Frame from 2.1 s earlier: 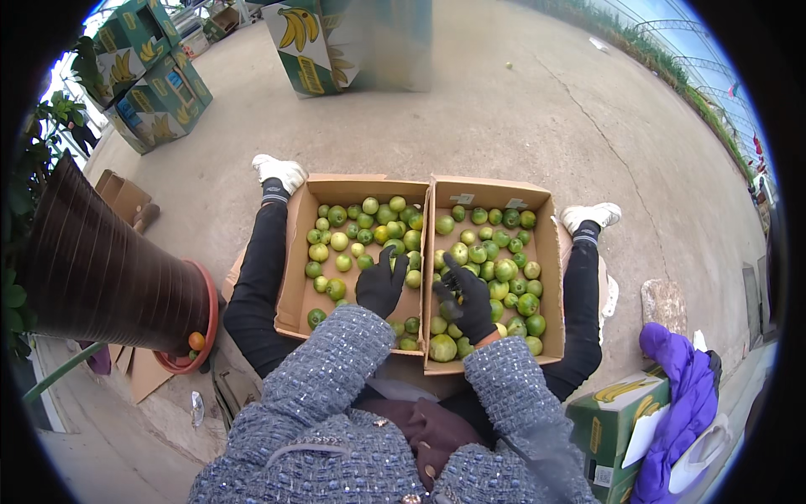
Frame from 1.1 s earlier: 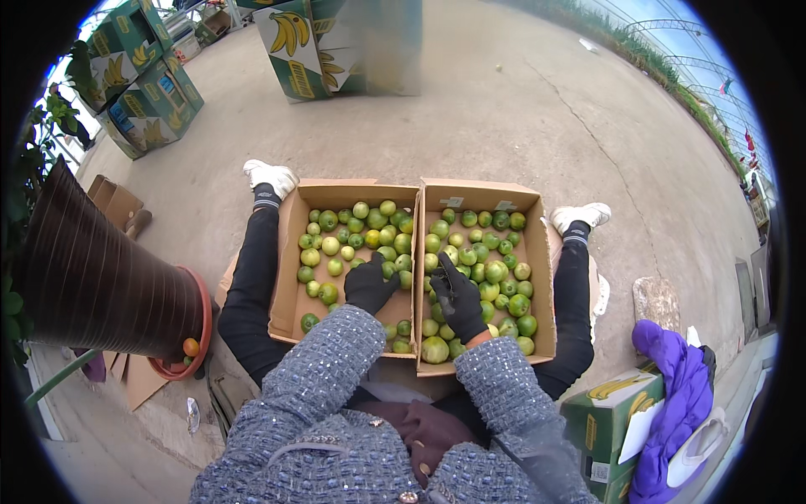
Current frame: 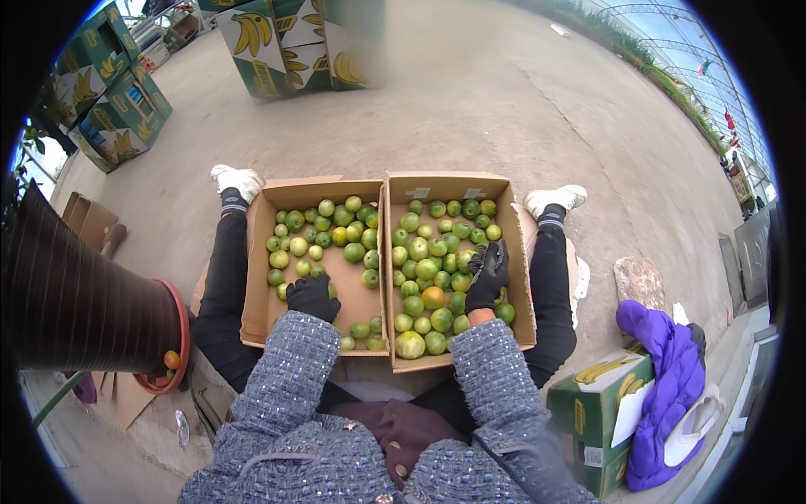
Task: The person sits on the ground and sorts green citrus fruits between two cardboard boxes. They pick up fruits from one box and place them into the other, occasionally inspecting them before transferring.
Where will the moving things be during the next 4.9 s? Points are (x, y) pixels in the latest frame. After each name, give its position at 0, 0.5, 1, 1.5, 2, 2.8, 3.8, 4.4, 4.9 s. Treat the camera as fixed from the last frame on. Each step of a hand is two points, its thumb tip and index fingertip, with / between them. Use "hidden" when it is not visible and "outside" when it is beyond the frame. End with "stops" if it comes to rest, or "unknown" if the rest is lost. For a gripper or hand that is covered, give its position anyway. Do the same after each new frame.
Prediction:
green citrus fruit: (330, 291) (379, 289) hidden hidden hidden hidden hidden hidden hidden
left hand: (336, 302)/(323, 281) (387, 296)/(380, 270) (392, 291)/(377, 276) (347, 278)/(334, 270) (352, 324)/(352, 305) (378, 336)/(373, 313) (385, 313)/(381, 285) (371, 268)/(375, 278) (378, 281)/(376, 265)
right hand: (489, 245)/(498, 236) (380, 306)/(376, 263) (403, 223)/(408, 210) (422, 263)/(423, 248) (398, 286)/(396, 265) (432, 278)/(446, 273) (466, 307)/(482, 294) (436, 297)/(439, 270) (432, 272)/(442, 248)

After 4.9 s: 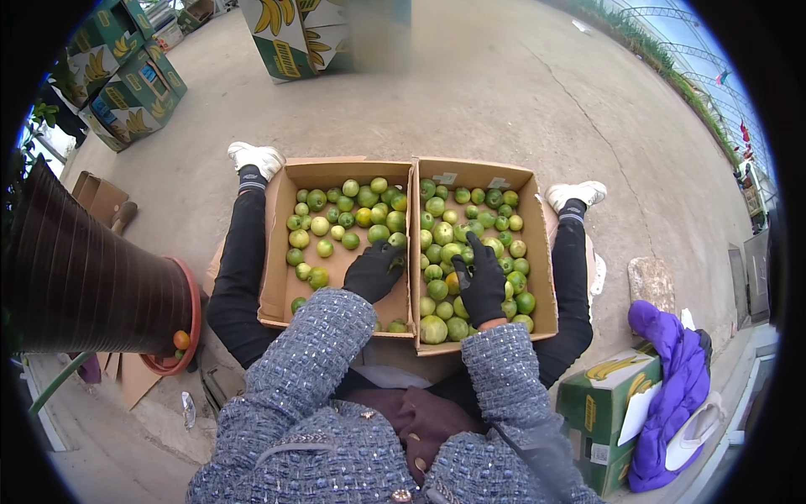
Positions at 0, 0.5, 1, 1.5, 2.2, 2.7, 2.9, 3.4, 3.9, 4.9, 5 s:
yellow-green citrus fruit: (319, 277) (319, 277) (319, 277) (319, 277) (319, 277) (319, 277) (319, 277) hidden hidden (449, 260) (478, 247)
pale green citrus fruit: hidden hidden hidden hidden hidden (395, 265) (416, 288) (481, 250) hidden hidden hidden
left hand: (400, 264)/(398, 248) (408, 257)/(400, 243) (386, 303)/(373, 294) (382, 317)/(370, 303) (402, 305)/(398, 299) (392, 260)/(394, 269) (413, 276)/(414, 270) (340, 285)/(326, 266) (343, 288)/(326, 285) (406, 271)/(400, 267) (403, 274)/(395, 262)
right hand: (456, 258)/(468, 234) (428, 278)/(434, 248) (440, 271)/(451, 239) (437, 270)/(452, 239) (446, 261)/(463, 236) (442, 268)/(458, 239) (414, 297)/(415, 259) (470, 255)/(487, 243) (509, 246)/(520, 244) (436, 277)/(453, 247) (461, 257)/(481, 238)

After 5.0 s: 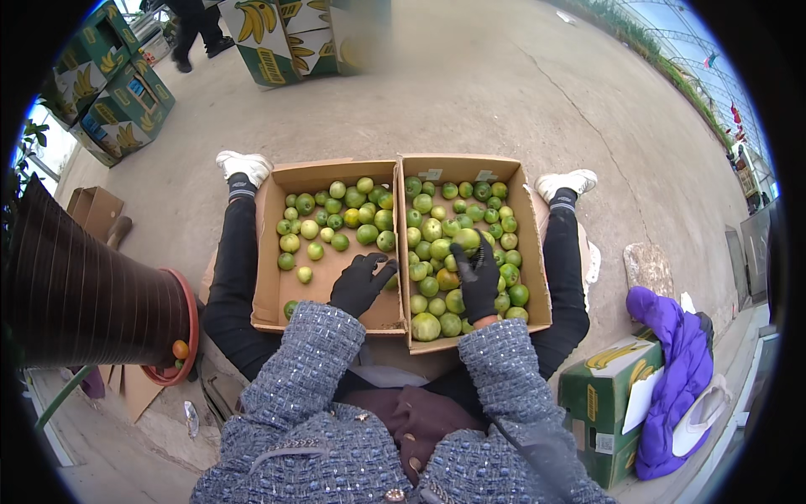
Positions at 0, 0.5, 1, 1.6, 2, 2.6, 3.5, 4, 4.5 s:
yellow-green citrus fruit: (466, 241) (497, 190) stops
green citrus fruit: hidden hidden hidden (362, 306) (400, 289) (469, 188) hidden hidden hidden
left hand: (394, 272)/(386, 261) (386, 263)/(378, 259) (386, 260)/(372, 237) (371, 320)/(359, 303) (406, 291)/(403, 275) (345, 312)/(325, 300) (388, 294)/(389, 287) (330, 323)/(313, 307) (387, 292)/(382, 280)
right hand: (451, 252)/(469, 232) (430, 270)/(436, 241) (423, 279)/(429, 246) (428, 273)/(434, 242) (395, 309)/(396, 266) (459, 242)/(467, 223) (396, 303)/(390, 273) (486, 241)/(490, 227) (394, 308)/(392, 267)

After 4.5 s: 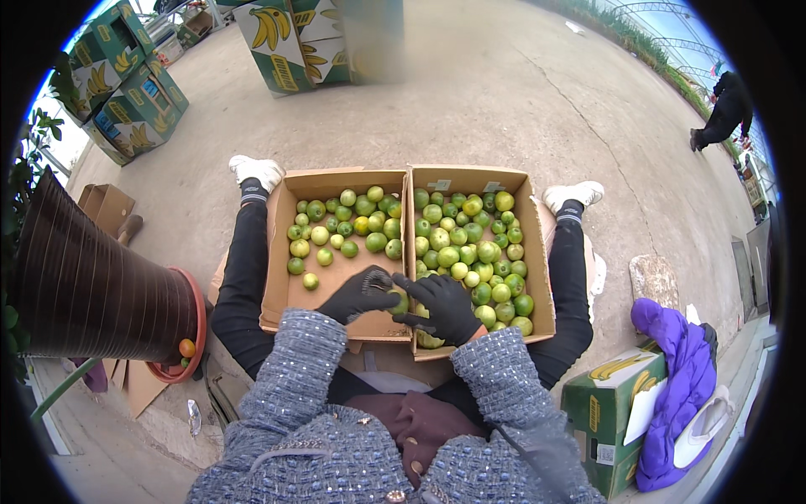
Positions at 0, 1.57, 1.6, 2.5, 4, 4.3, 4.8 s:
small pale citrus fruit: (311, 281) hidden hidden (453, 262) hidden hidden hidden
green citrus fruit: (397, 301) (509, 267) (508, 266) hidden hidden hidden hidden
left hand: (393, 299)/(389, 287) (338, 264)/(328, 248) (339, 264)/(329, 249) (356, 242)/(349, 230) (399, 263)/(402, 255) (408, 273)/(404, 256) (392, 254)/(385, 241)
right hand: (400, 315)/(399, 275) (520, 257)/(495, 251) (521, 260)/(491, 252) (446, 263)/(447, 260) (477, 254)/(482, 240) (415, 292)/(418, 259) (480, 254)/(489, 240)

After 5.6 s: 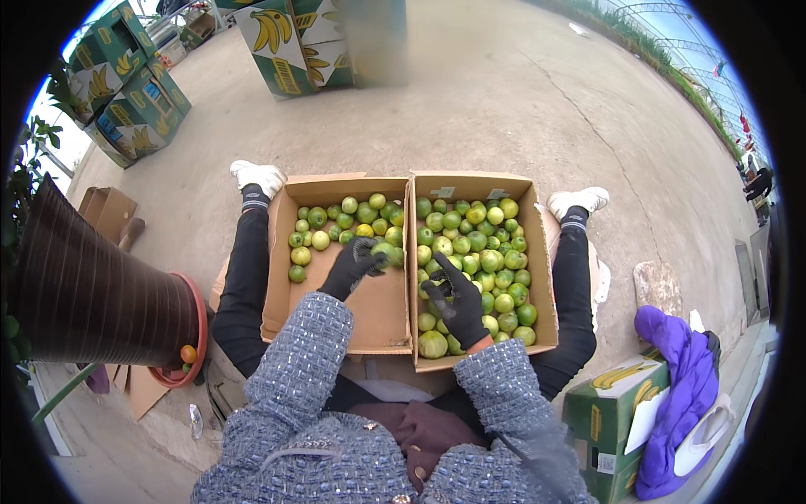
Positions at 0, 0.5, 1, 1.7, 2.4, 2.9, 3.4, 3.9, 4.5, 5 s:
yellow citrus fruit: (364, 232) (364, 232) (364, 232) (364, 232) (364, 232) (364, 232) (364, 232) hidden hidden (372, 260)
large green citrus fruit: (384, 256) (443, 263) hidden hidden hidden hidden hidden hidden hidden hidden
large green citrus fruit: (394, 236) (394, 236) (394, 236) (394, 236) (394, 236) (394, 236) (394, 236) (394, 236) (394, 247) (390, 321)
dark green citrus fruit: (395, 256) (395, 256) (394, 257) (396, 266) (391, 312) (392, 301) hidden hidden hidden hidden
left hand: (384, 259)/(377, 245) (389, 260)/(389, 260) (397, 266)/(394, 242) (404, 274)/(399, 265) (411, 279)/(409, 305) (393, 264)/(404, 260) (397, 260)/(390, 250) (399, 220)/(388, 199) (399, 222)/(392, 204) (377, 237)/(357, 231)
right hand: (425, 289)/(434, 257) (443, 280)/(453, 256) (448, 274)/(462, 249) (429, 286)/(437, 260) (446, 274)/(447, 264) (393, 318)/(393, 282) (444, 256)/(445, 242) (423, 272)/(423, 259) stops

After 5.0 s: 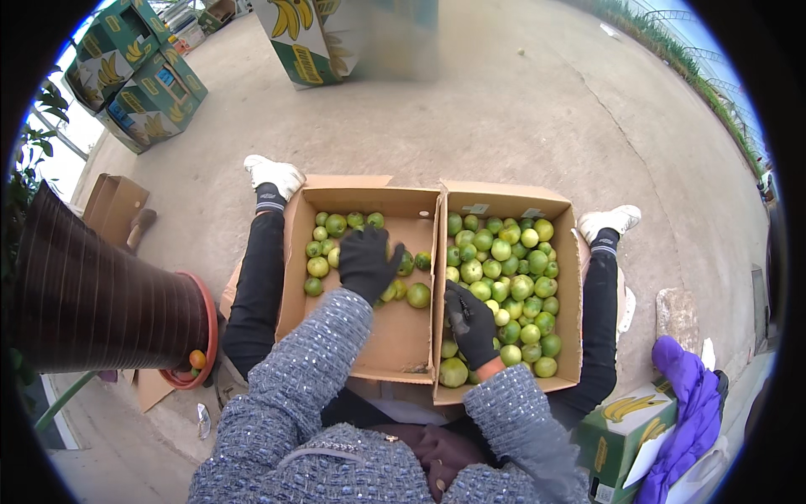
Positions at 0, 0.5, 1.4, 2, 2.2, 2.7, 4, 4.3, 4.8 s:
yellow citrus fruit: (398, 289) (395, 304) (395, 304) hidden hidden hidden hidden hidden hidden
large green citrus fruit: hidden (402, 236) (402, 236) (408, 277) (401, 265) (510, 270) hidden hidden hidden
left hand: (402, 250)/(381, 242) (384, 250)/(364, 252) (414, 234)/(404, 225) (419, 289)/(399, 277) (421, 282)/(404, 275) (391, 280)/(383, 260) (389, 286)/(381, 276) (389, 283)/(372, 280) (433, 299)/(425, 298)
right hand: (449, 299)/(448, 285) (448, 299)/(448, 286) (448, 299)/(448, 285) (444, 298)/(448, 281) (431, 309)/(450, 272) (506, 275)/(510, 260) (462, 283)/(480, 253) (448, 298)/(457, 270) (432, 316)/(438, 293)

